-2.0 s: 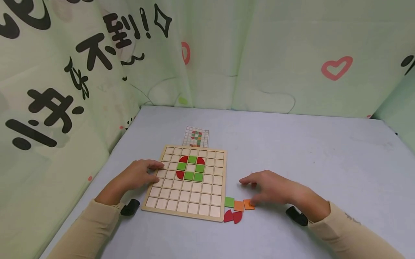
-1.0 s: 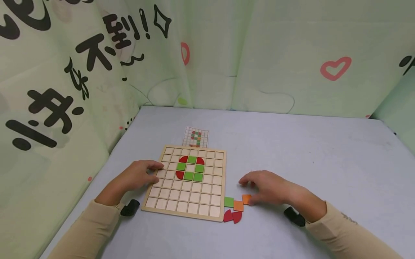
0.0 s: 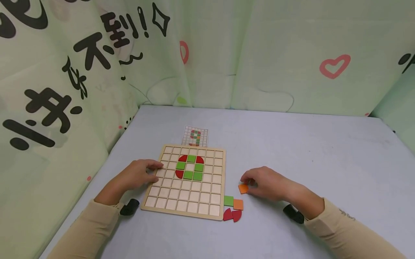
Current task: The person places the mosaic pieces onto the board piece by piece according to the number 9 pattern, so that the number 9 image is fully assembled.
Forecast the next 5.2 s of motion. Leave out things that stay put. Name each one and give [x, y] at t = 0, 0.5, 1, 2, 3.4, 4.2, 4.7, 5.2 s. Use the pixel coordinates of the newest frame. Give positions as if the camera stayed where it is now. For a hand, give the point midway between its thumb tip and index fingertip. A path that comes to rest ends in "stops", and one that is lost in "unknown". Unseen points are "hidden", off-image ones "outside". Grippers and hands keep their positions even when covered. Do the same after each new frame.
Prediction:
orange square tile: [244, 189] [241, 183] [232, 178] [210, 175] [198, 186] stops
right hand: [249, 186] [246, 182] [239, 177] [216, 174] [204, 185] [202, 184] [203, 185] [206, 187]

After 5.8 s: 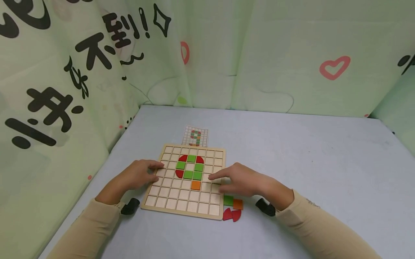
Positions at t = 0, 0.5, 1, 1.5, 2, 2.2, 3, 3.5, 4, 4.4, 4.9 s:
green square tile: [228, 201] [228, 201] [228, 201] [227, 200] [228, 195] [228, 195] [229, 185] [229, 184] [229, 183] [227, 180] [219, 181]
right hand: [219, 184] [229, 186] [228, 189] [228, 191] [229, 189] [230, 187] [233, 182] [233, 183] [234, 181] [232, 179] [224, 181]

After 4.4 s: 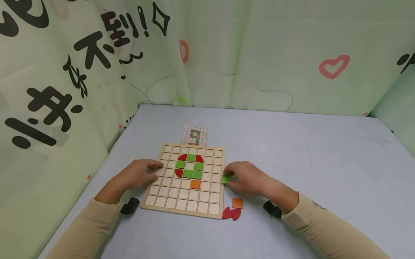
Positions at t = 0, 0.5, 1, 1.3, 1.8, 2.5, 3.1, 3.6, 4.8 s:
green square tile: [226, 179] [219, 180] [206, 185] [200, 186] [200, 189] [199, 193] [198, 193] [197, 193] [193, 194]
right hand: [231, 178] [223, 180] [211, 183] [205, 185] [204, 188] [204, 191] [204, 193] [203, 193] [200, 193]

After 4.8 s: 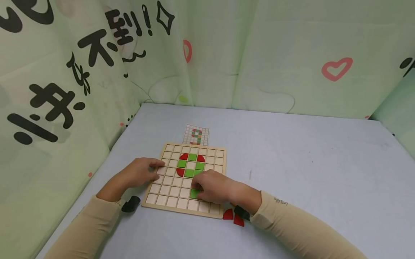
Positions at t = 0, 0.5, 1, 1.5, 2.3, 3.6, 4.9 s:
red quarter-circle tile: [228, 214] [228, 214] [228, 214] [228, 214] [227, 214] [230, 185] [230, 181]
right hand: [201, 192] [202, 190] [213, 186] [228, 193] [229, 205] [235, 184] [232, 179]

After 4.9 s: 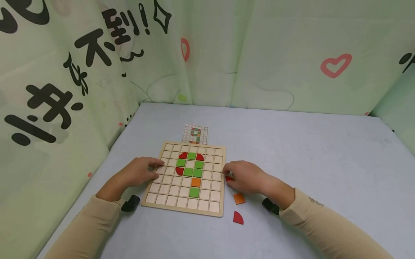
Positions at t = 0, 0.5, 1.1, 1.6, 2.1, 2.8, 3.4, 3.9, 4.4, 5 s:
red quarter-circle tile: [230, 179] [231, 176] [232, 177] [231, 179] [230, 180] [225, 179] [211, 187] [203, 193] [199, 198] [198, 200]
right hand: [231, 178] [235, 176] [235, 177] [236, 177] [234, 178] [229, 179] [215, 186] [207, 192] [205, 195] [204, 197]

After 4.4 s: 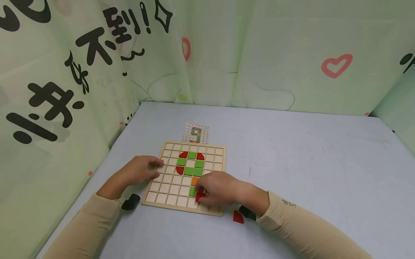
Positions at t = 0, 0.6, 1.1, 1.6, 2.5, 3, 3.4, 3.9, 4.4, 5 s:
red quarter-circle tile: [199, 197] [199, 199] [198, 200] [197, 202] [191, 202] stops
right hand: [205, 195] [204, 196] [203, 198] [203, 200] [201, 200] [201, 201] [204, 196] [216, 190] [232, 188] [240, 193]

